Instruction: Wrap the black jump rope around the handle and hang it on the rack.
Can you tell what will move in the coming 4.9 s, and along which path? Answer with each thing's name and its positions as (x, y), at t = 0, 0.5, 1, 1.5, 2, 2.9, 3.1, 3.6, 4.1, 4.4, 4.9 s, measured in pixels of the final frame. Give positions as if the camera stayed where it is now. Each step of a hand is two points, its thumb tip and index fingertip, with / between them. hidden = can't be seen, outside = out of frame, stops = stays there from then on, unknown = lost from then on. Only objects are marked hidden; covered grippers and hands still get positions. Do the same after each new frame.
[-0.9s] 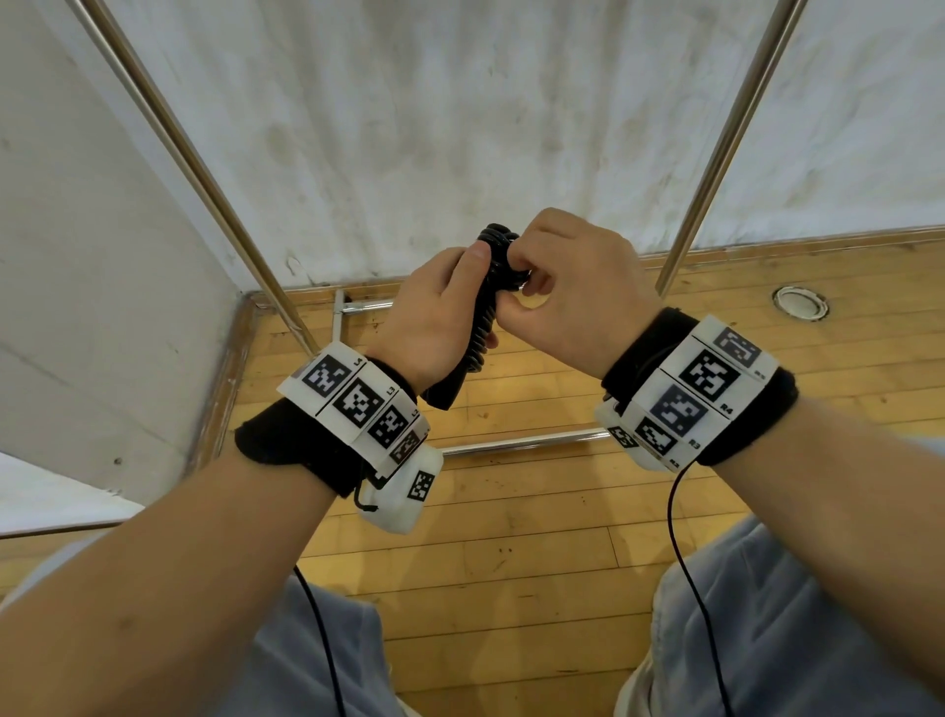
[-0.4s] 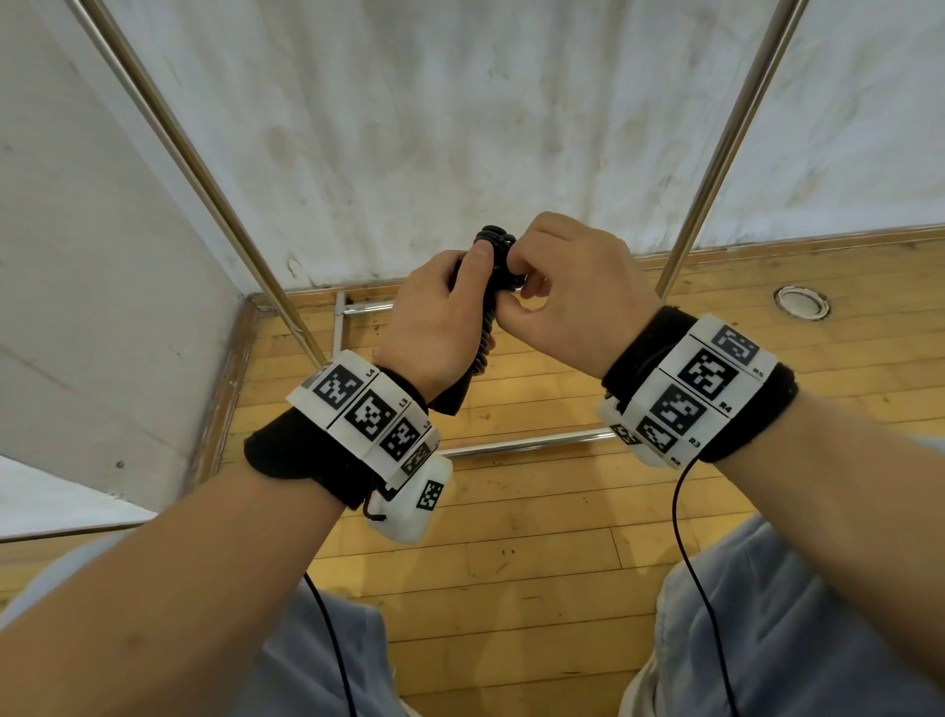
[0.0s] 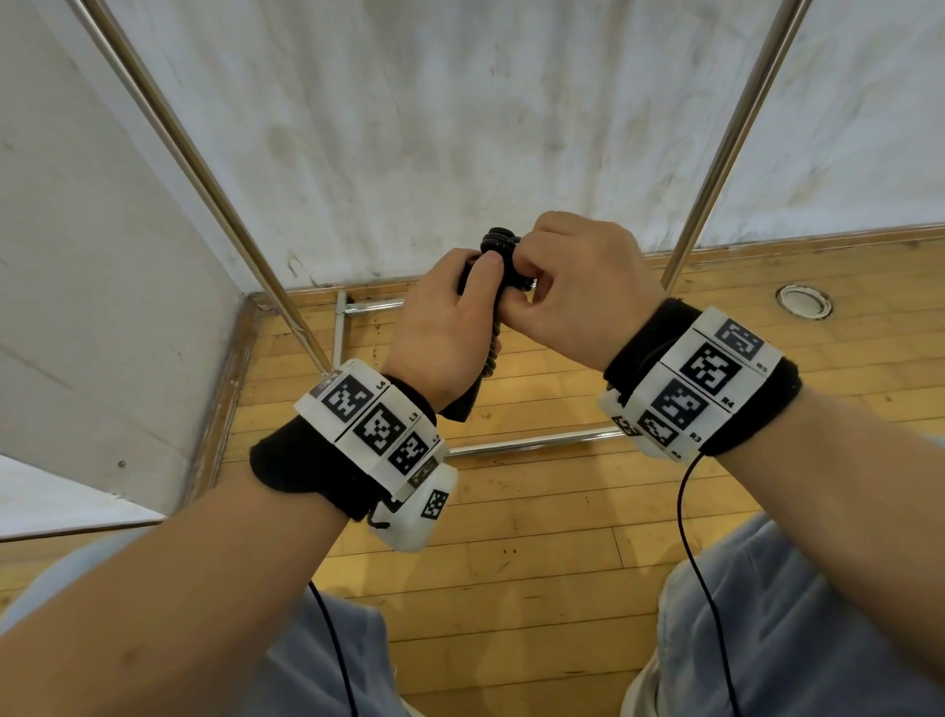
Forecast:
black jump rope bundle: (487, 316) (484, 256) (496, 258) (470, 315) (463, 320) (474, 305) (465, 295) (477, 290) (558, 234) (663, 132) outside
left hand: (488, 249)/(510, 275) (480, 249)/(484, 213) (499, 243)/(490, 217) (515, 257)/(495, 238) (502, 254)/(495, 250) (517, 218)/(506, 236) (509, 210)/(497, 215) (518, 185)/(510, 203) (622, 123)/(627, 105) outside outside
right hand: (503, 280)/(523, 286) (500, 253)/(493, 262) (545, 239)/(542, 257) (515, 263)/(503, 273) (539, 250)/(532, 261) (529, 215)/(510, 240) (534, 195)/(513, 221) (552, 174)/(529, 210) (636, 75)/(604, 84) outside outside

